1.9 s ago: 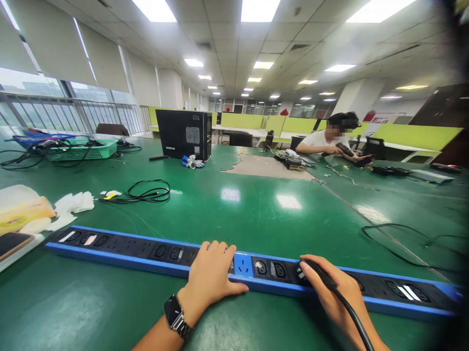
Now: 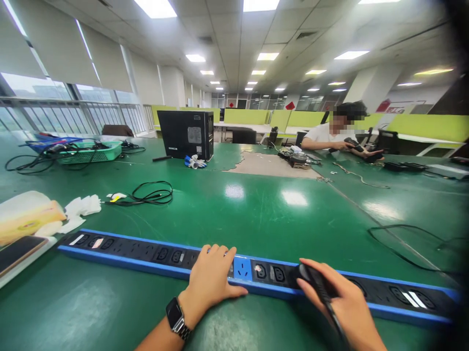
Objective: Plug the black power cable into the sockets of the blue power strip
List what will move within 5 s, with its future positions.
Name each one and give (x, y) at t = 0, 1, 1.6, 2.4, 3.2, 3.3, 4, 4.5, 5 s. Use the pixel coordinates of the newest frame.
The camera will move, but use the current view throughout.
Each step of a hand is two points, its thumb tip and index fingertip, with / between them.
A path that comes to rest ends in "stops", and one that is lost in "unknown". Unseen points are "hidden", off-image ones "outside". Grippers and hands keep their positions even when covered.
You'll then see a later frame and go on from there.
black power cable with plug: (320, 286) (247, 283) (189, 260) (179, 261) (184, 266) (197, 267) (245, 280) (249, 280) (321, 276)
left hand: (247, 294)/(237, 251) (245, 279)/(251, 260) (203, 247)/(204, 235) (194, 256)/(197, 247) (200, 260)/(203, 247) (211, 261)/(215, 244) (247, 278)/(254, 258) (243, 273)/(252, 262) (246, 275)/(249, 261)
right hand: (299, 279)/(299, 264) (265, 260)/(260, 253) (260, 258)/(259, 258) (259, 260)/(258, 258) (259, 259)/(258, 258) (259, 258)/(257, 258) (261, 258)/(257, 257) (244, 291)/(244, 250) (311, 263)/(304, 260)

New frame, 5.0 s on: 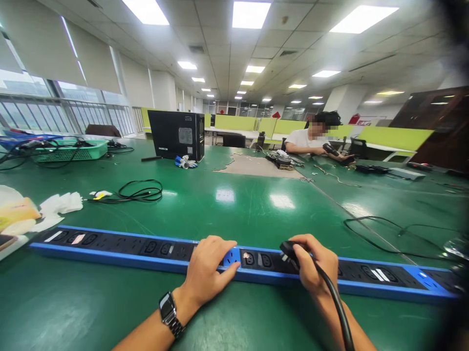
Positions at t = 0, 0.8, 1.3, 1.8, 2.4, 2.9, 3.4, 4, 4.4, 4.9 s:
black power cable with plug: (302, 256) (294, 263) (294, 264) (248, 277) (221, 257) (235, 268) (234, 266) (170, 254) (171, 259) (197, 259)
left hand: (235, 260)/(237, 247) (234, 260)/(238, 251) (234, 260)/(238, 253) (244, 279)/(251, 256) (216, 246)/(225, 232) (227, 260)/(242, 252) (230, 262)/(241, 251) (181, 249)/(181, 235) (179, 254)/(187, 243) (202, 255)/(206, 241)
right hand: (293, 245)/(287, 244) (285, 266)/(283, 258) (281, 265)/(283, 257) (245, 272)/(242, 259) (260, 254)/(255, 254) (257, 253)/(254, 257) stops

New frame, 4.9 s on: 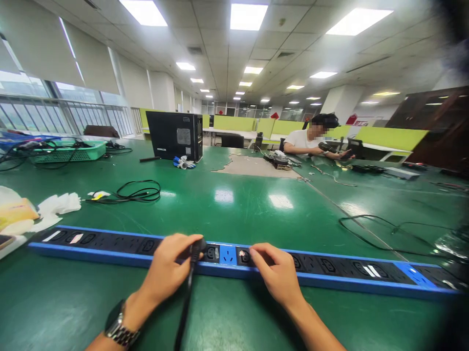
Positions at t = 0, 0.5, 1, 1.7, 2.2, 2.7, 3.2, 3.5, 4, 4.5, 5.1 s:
black power cable with plug: (194, 256) (230, 261) (239, 268) (295, 253) (293, 254) (291, 261) (286, 264) (287, 265) (298, 264) (241, 281) (221, 256)
left hand: (199, 252)/(203, 238) (223, 259)/(235, 247) (230, 261)/(241, 250) (225, 257)/(230, 242) (225, 257)/(231, 246) (225, 258)/(231, 247) (226, 257)/(232, 248) (225, 258)/(231, 249) (229, 262)/(234, 249) (248, 288)/(250, 271) (225, 251)/(227, 233)
right hand: (252, 249)/(249, 255) (252, 249)/(249, 255) (229, 285)/(235, 242) (277, 244)/(276, 245) (275, 249)/(275, 246) (273, 260)/(273, 251) (275, 269)/(271, 252) (280, 267)/(272, 255) (284, 260)/(279, 244) (239, 280)/(229, 256) (261, 245)/(257, 245)

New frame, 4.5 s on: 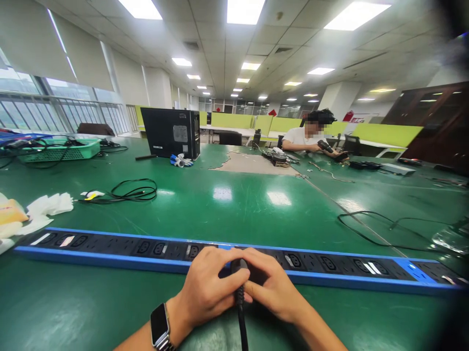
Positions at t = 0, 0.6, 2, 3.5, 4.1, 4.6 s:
black power cable with plug: (240, 284) (219, 257) (215, 253) (171, 250) (224, 262) (226, 260)
left hand: (248, 291)/(249, 273) (224, 251)/(225, 233) (219, 244)/(220, 231) (187, 250)/(187, 235) (225, 261)/(231, 247) (225, 256)/(227, 247)
right hand: (238, 283)/(228, 258) (260, 245)/(256, 245) (257, 247)/(253, 250) (256, 248)/(252, 251) (255, 247)/(252, 250) (242, 269)/(238, 249)

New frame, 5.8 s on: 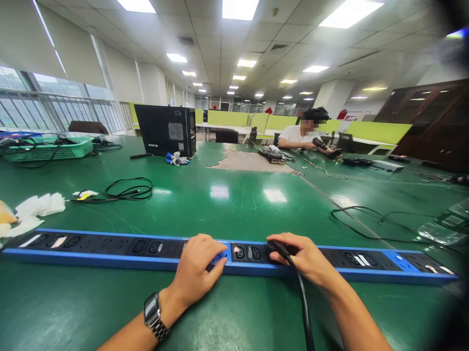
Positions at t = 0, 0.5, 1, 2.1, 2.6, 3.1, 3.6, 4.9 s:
black power cable with plug: (283, 251) (285, 256) (282, 260) (208, 247) (225, 261) (224, 260) (161, 248) (226, 257)
left hand: (222, 256)/(228, 252) (222, 257)/(228, 252) (224, 258)/(229, 252) (205, 243)/(208, 231) (218, 257)/(230, 245) (219, 254)/(230, 243) (171, 247)/(173, 234) (223, 253)/(226, 242)
right hand: (270, 254)/(266, 243) (275, 259)/(268, 244) (271, 264)/(268, 247) (266, 247)/(265, 242) (263, 246)/(260, 248) stops

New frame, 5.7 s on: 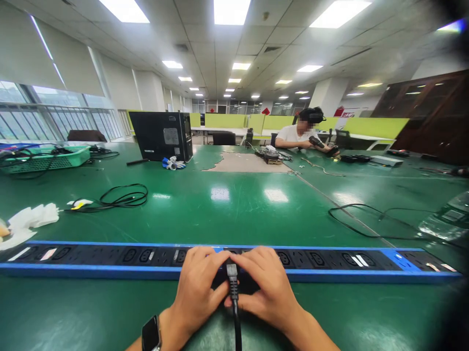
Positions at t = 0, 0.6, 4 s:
black power cable with plug: (233, 281) (285, 248) (274, 256)
right hand: (225, 291)/(228, 257) (278, 247)/(277, 243) (268, 257)/(267, 252)

